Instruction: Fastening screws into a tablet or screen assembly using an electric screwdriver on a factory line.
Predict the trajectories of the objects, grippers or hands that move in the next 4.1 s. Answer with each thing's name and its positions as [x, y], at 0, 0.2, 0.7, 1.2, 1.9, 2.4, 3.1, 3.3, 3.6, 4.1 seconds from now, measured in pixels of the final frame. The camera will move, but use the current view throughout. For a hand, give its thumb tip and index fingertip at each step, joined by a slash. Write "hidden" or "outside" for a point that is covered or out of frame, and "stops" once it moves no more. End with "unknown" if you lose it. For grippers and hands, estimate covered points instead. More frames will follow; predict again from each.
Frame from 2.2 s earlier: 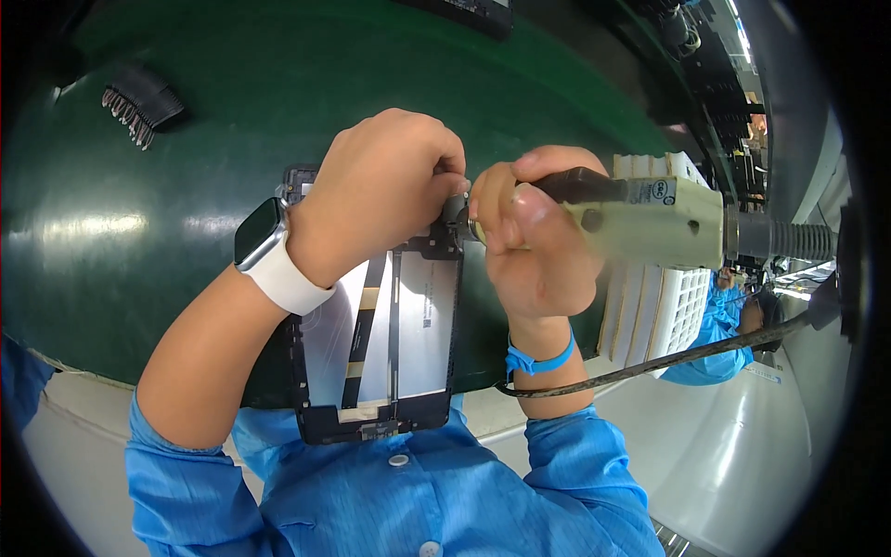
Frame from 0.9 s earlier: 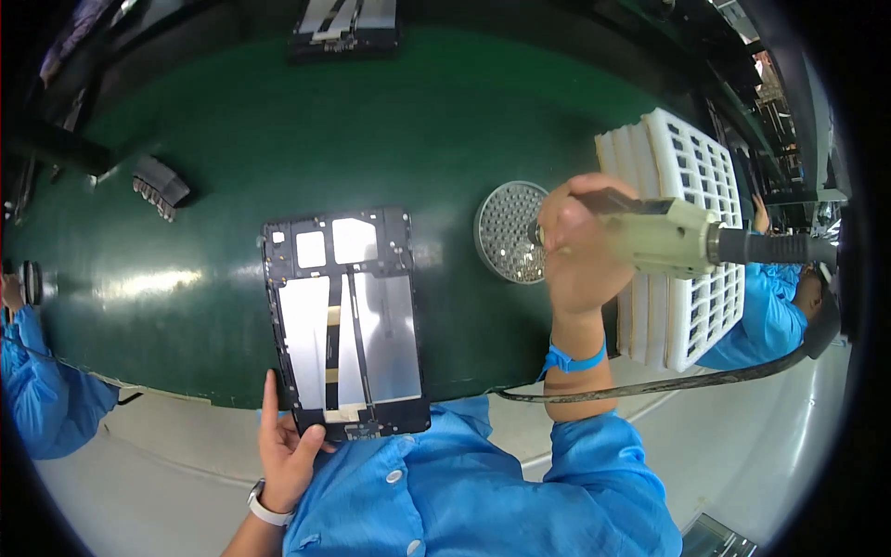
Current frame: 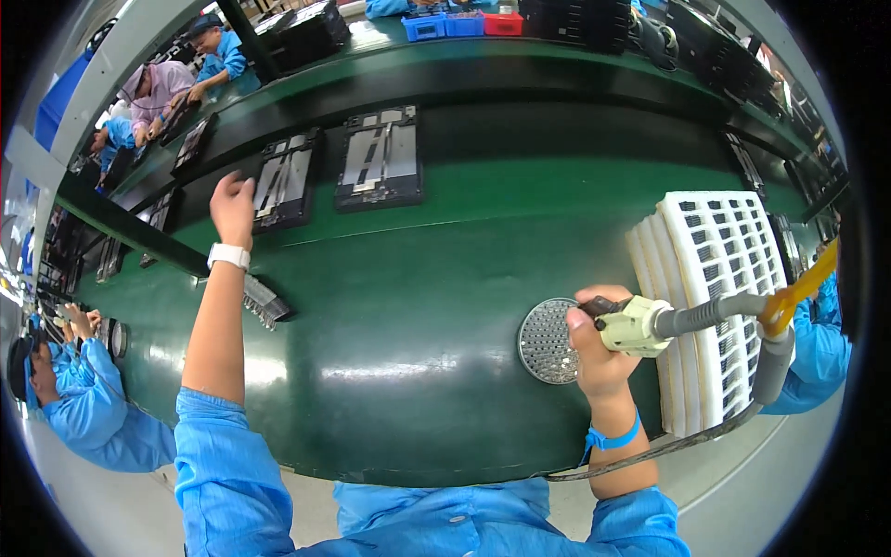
pale green electric screwdriver: [633, 326] [610, 327] [640, 294] [614, 304] [601, 303] [633, 317] [640, 314] [639, 314] [623, 293] [523, 277]
black tablet screen assembly: [380, 157] [384, 156] [401, 230] [409, 345] [409, 345] [409, 345] [414, 349] [411, 349] [414, 408] [413, 421]
small black component: hidden hidden hidden hidden [291, 299] [438, 244] [426, 249] [436, 242] hidden hidden
left hand: [252, 180]/[241, 173] [360, 187]/[321, 160] [327, 242]/[334, 229] [289, 347]/[281, 313] [289, 307]/[287, 293] [448, 254]/[439, 241] [445, 253]/[437, 244] [449, 251]/[441, 244] [459, 317]/[456, 308] [458, 332]/[456, 326]
right hand: [567, 317]/[583, 298] [550, 320]/[565, 302] [574, 295]/[588, 276] [539, 315]/[547, 298] [531, 314]/[543, 295] [550, 322]/[567, 295] [553, 314]/[570, 288] [560, 313]/[574, 286] [548, 294]/[550, 267] [463, 295]/[461, 278]

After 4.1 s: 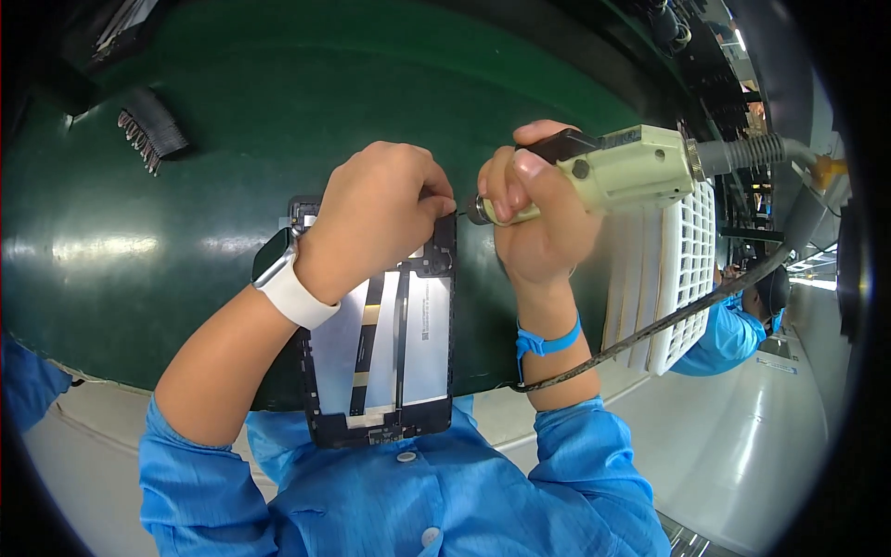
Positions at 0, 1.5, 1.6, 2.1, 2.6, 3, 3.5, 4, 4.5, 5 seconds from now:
pale green electric screwdriver: [622, 170] [654, 191] [653, 190] [639, 191] [636, 188] [703, 200] [627, 206] [540, 229] [539, 203] [660, 245]
black tablet screen assembly: [376, 323] [390, 315] [393, 314] [392, 315] [386, 321] [375, 320] [373, 321] [381, 331] [385, 331] [369, 305]
left hand: [438, 203]/[436, 195] [432, 228]/[434, 201] [435, 228]/[437, 201] [435, 229]/[436, 204] [429, 227]/[429, 202] [435, 207]/[428, 192] [443, 203]/[434, 200] [421, 211]/[425, 199] [424, 211]/[427, 196] [399, 440]/[436, 392]
right hand: [521, 159]/[522, 137] [610, 160]/[616, 152] [609, 161]/[613, 154] [598, 162]/[608, 156] [596, 158]/[608, 153] [642, 167]/[631, 129] [505, 204]/[510, 167] [450, 217]/[458, 185] [461, 196]/[469, 172] [624, 209]/[636, 197]

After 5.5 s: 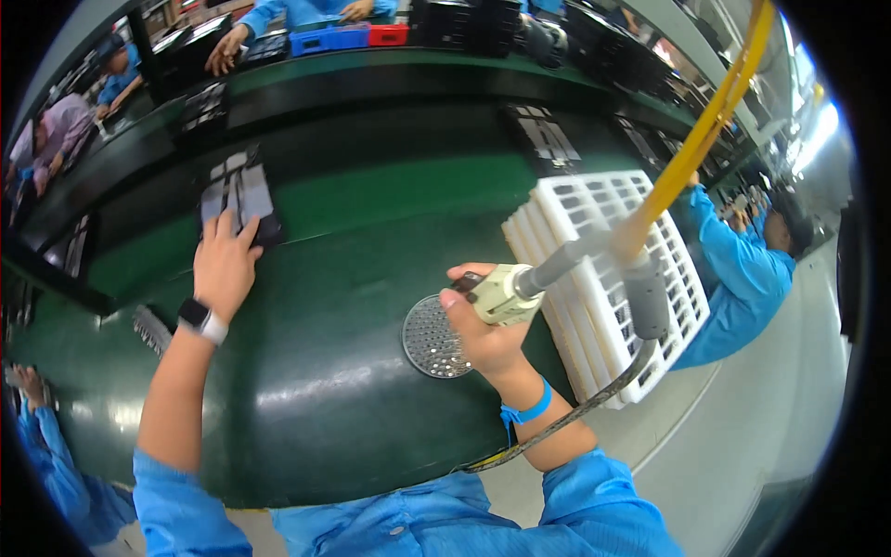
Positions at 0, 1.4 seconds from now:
pale green electric screwdriver: [501, 295] [528, 272]
left hand: [254, 253]/[252, 218] [194, 333]/[180, 300]
right hand: [447, 297]/[465, 274] [450, 386]/[495, 302]

